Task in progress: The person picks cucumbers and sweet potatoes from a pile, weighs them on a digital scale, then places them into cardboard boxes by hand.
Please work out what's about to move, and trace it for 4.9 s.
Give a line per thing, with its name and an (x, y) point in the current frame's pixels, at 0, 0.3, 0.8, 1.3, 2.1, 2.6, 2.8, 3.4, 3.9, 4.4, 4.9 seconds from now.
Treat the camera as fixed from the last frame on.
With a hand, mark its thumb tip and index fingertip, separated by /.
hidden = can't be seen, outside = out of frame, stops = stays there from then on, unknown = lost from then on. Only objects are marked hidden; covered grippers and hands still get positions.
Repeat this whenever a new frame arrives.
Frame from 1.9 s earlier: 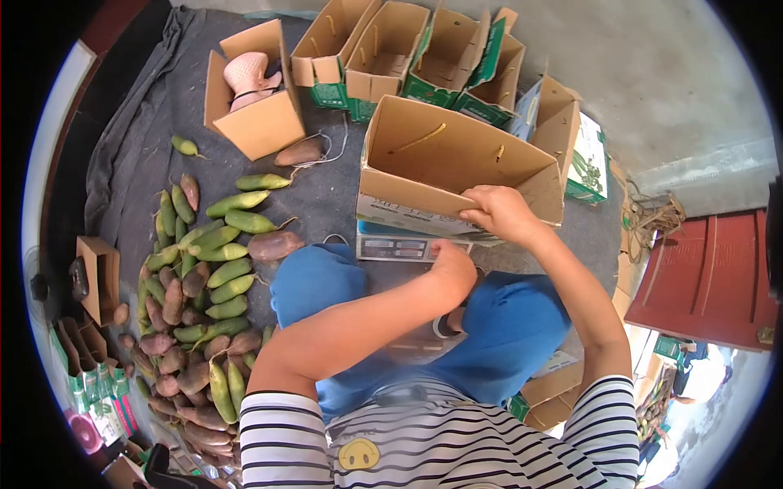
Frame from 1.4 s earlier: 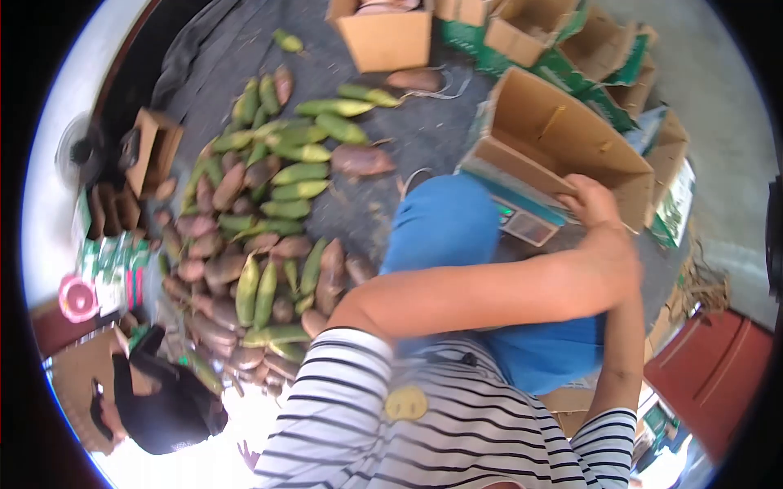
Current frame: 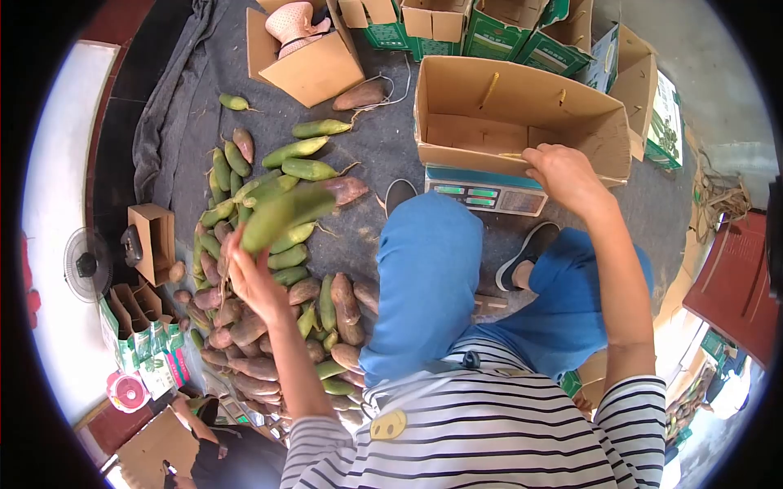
open cardboard box with yellow handles: (520, 120) (552, 125) (520, 128) (488, 128) (523, 122) (518, 122) (513, 119) (497, 117) (506, 113) (524, 117) (521, 116)
long green vegetable: (284, 214) (503, 88) (508, 147) (508, 147) (508, 147) (508, 147) (508, 147) (508, 147) (508, 147) (508, 147) hidden
long reddish sweet potato: (345, 302) (345, 302) (345, 302) (343, 295) (369, 129) (478, 126) stops
thick green vegetable with root: hidden hidden hidden hidden hidden hidden (328, 270) (326, 252) (315, 222) (294, 159) (515, 134)
left hand: (235, 252)/(242, 230) (470, 82)/(472, 57) (330, 253)/(318, 240) (356, 310)/(335, 310) (374, 186)/(346, 147) (380, 224)/(368, 213) (387, 272)/(377, 264) (360, 260)/(359, 248) (341, 244)/(337, 232) (255, 215)/(238, 198) (345, 228)/(339, 227)
right hand: (533, 172)/(536, 165) (534, 174)/(535, 166) (545, 174)/(548, 165) (512, 170)/(509, 158) (515, 172)/(524, 165) (520, 167)/(525, 160) (518, 166)/(524, 160) (515, 164)/(516, 155) (517, 165)/(521, 157) (520, 168)/(525, 159) (520, 163)/(527, 156)

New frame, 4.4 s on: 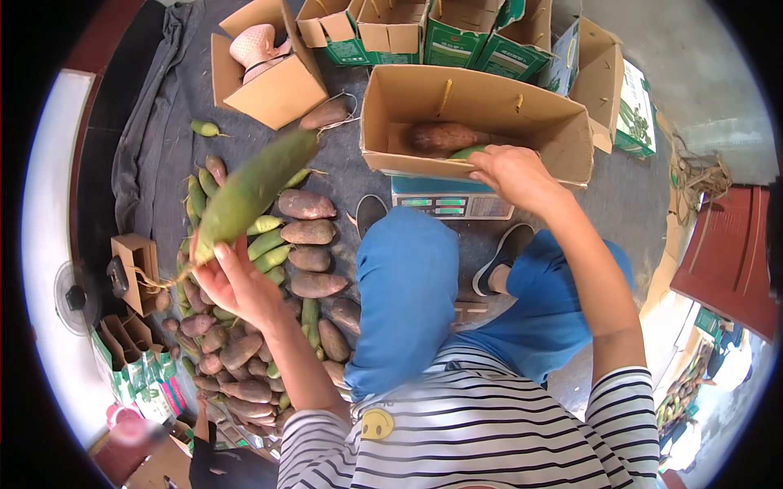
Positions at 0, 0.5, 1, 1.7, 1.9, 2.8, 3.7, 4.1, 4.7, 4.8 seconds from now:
open cardboard box with yellow handles: (477, 125) (474, 124) (453, 128) (464, 120) (468, 116) (474, 131) (445, 119) (445, 121) (466, 127) (470, 127)
thick green vegetable with root: (254, 189) (472, 140) stops
dark brown sweet potato: (345, 315) (345, 315) (355, 316) (355, 314) (352, 314) (451, 121) (417, 131) stops
plump tapered sweet potato: (318, 284) (318, 284) (318, 284) (318, 284) (318, 284) (318, 284) (314, 281) (314, 283) (292, 224) (283, 180)
left hand: (220, 247)/(205, 231) (315, 249)/(309, 248) (355, 308)/(331, 316) (358, 305)/(333, 316) (356, 305)/(333, 315) (455, 152)/(434, 81) (319, 273)/(324, 287) (305, 274)/(318, 283) (284, 247)/(286, 222) (304, 203)/(279, 179)
right hand: (477, 176)/(482, 166) (477, 172)/(484, 163) (472, 172)/(474, 163) (475, 172)/(482, 165) (475, 174)/(483, 166) (478, 185)/(481, 177) (463, 164)/(468, 156) (460, 174)/(466, 166) (465, 180)/(472, 171) (466, 182)/(473, 172)

